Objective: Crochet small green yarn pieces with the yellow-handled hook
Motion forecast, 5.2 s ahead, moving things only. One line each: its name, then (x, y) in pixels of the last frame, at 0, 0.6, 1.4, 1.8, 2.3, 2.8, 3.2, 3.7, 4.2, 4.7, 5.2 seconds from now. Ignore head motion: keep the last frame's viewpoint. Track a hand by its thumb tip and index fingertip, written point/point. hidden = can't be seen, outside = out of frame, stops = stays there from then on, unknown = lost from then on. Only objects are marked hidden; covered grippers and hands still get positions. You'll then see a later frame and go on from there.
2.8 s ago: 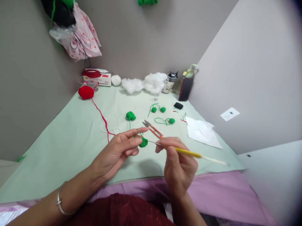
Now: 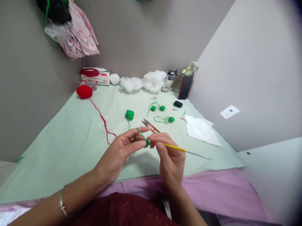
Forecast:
yellow-handled crochet hook: (174, 147) (177, 164) (166, 175) (174, 154) (178, 145) (167, 173) (183, 154) (178, 148) (177, 146) (182, 154) (184, 147)
right hand: (160, 141)/(152, 141) (157, 152)/(149, 148) (154, 152)/(146, 147) (155, 145)/(148, 140) (161, 139)/(154, 138) (152, 153)/(145, 148) (162, 147)/(155, 143) (160, 142)/(153, 142) (163, 140)/(155, 140) (164, 147)/(155, 143) (167, 142)/(159, 141)

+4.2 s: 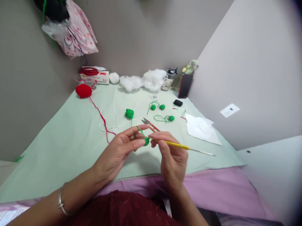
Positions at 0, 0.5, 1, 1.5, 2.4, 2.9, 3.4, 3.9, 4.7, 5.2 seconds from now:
yellow-handled crochet hook: (176, 145) (182, 153) (184, 146) (187, 149) (182, 159) (171, 163) (178, 139) (174, 163) (174, 146) (175, 165)
left hand: (147, 137)/(148, 125) (146, 139)/(147, 127) (146, 136)/(149, 127) (146, 135)/(148, 128) (147, 137)/(149, 129) (148, 138)/(151, 131) (148, 143)/(151, 132) (148, 139)/(149, 130) (150, 142)/(152, 130) (148, 142)/(147, 127)
right hand: (162, 139)/(154, 139) (164, 145)/(155, 142) (167, 141)/(158, 140) (166, 141)/(159, 140) (161, 148)/(152, 143) (156, 148)/(150, 142) (168, 139)/(159, 140) (157, 148)/(150, 142) (161, 140)/(154, 140) (155, 152)/(148, 145)

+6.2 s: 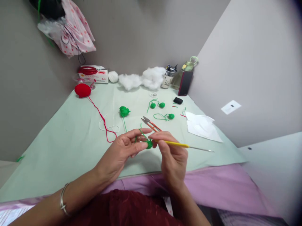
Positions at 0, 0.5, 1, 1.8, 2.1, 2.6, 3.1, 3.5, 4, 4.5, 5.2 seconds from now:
yellow-handled crochet hook: (176, 144) (183, 144) (159, 177) (175, 164) (172, 135) (172, 119) (148, 107) (150, 111) (144, 107) (136, 105) (223, 166)
small green crochet piece: (149, 144) (146, 144) (147, 142) (143, 141) (141, 141) (142, 132) (138, 116) (141, 117) (137, 117) (128, 114) (174, 148)
left hand: (150, 140)/(151, 129) (146, 142)/(150, 132) (151, 141)/(150, 128) (146, 137)/(149, 129) (144, 137)/(144, 124) (145, 124)/(153, 117) (138, 110)/(139, 112) (142, 114)/(143, 116) (137, 111)/(138, 115) (130, 106)/(132, 112) (183, 150)/(177, 123)
right hand: (162, 139)/(155, 139) (167, 141)/(157, 141) (152, 151)/(144, 145) (157, 149)/(150, 144) (161, 132)/(154, 134) (166, 116)/(159, 124) (140, 104)/(138, 110) (141, 107)/(141, 115) (135, 108)/(136, 114) (125, 109)/(129, 111) (181, 144)/(178, 139)

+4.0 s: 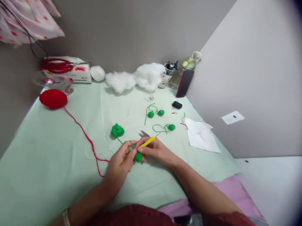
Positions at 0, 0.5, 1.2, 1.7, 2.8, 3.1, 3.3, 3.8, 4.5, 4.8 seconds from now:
yellow-handled crochet hook: (148, 143) (137, 145) hidden hidden hidden outside outside hidden hidden outside
small green crochet piece: (138, 157) (126, 157) hidden hidden outside outside outside outside outside outside
left hand: (137, 147)/(138, 146) (128, 144)/(130, 145) unknown
right hand: (136, 150)/(136, 150) (123, 159)/(127, 150) unknown

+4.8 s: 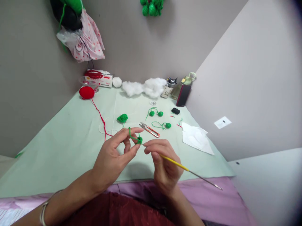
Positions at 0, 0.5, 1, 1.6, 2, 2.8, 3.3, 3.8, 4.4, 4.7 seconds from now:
yellow-handled crochet hook: (175, 163) (153, 182) (174, 151) (175, 142) (168, 161) (172, 148) (174, 143) (177, 141) (170, 144) (169, 143)
small green crochet piece: (139, 141) (146, 146) (145, 148) (142, 149) (143, 144) (147, 146) (144, 146) (142, 147) (148, 148) (148, 149)
left hand: (137, 144)/(142, 131) (147, 146)/(146, 129) (146, 144)/(149, 134) (146, 147)/(148, 132) (149, 142)/(147, 127) (148, 142)/(148, 128) (146, 141)/(147, 129) (145, 142)/(147, 131) (150, 147)/(150, 133) (149, 148)/(149, 134)
right hand: (153, 151)/(145, 152) (145, 155)/(138, 151) (157, 145)/(150, 147) (165, 141)/(156, 146) (150, 147)/(144, 143) (155, 142)/(150, 142) (161, 140)/(156, 142) (167, 137)/(163, 139) (156, 140)/(152, 141) (157, 140)/(151, 141)

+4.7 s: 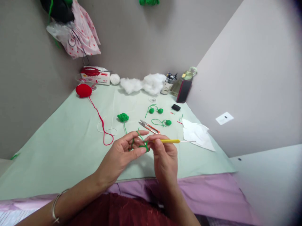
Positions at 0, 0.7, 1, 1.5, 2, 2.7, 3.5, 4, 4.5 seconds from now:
yellow-handled crochet hook: (169, 141) (171, 137) (181, 146) (167, 176) (172, 151) (173, 138) (173, 147) (171, 146) (175, 152)
small green crochet piece: (146, 148) (142, 145) (141, 145) (140, 146) (144, 145) (145, 145) (145, 145) (145, 145) (141, 145)
green yarn ball: (123, 117) (123, 117) (123, 117) (123, 117) (123, 117) (126, 122) (119, 125) (113, 122) (111, 121)
right hand: (155, 138)/(150, 140) (165, 135)/(157, 141) (164, 143)/(155, 146) (148, 154)/(141, 147) (154, 144)/(147, 144) (161, 137)/(153, 140) (156, 142)/(148, 143) (156, 140)/(149, 141) (156, 146)/(148, 144)

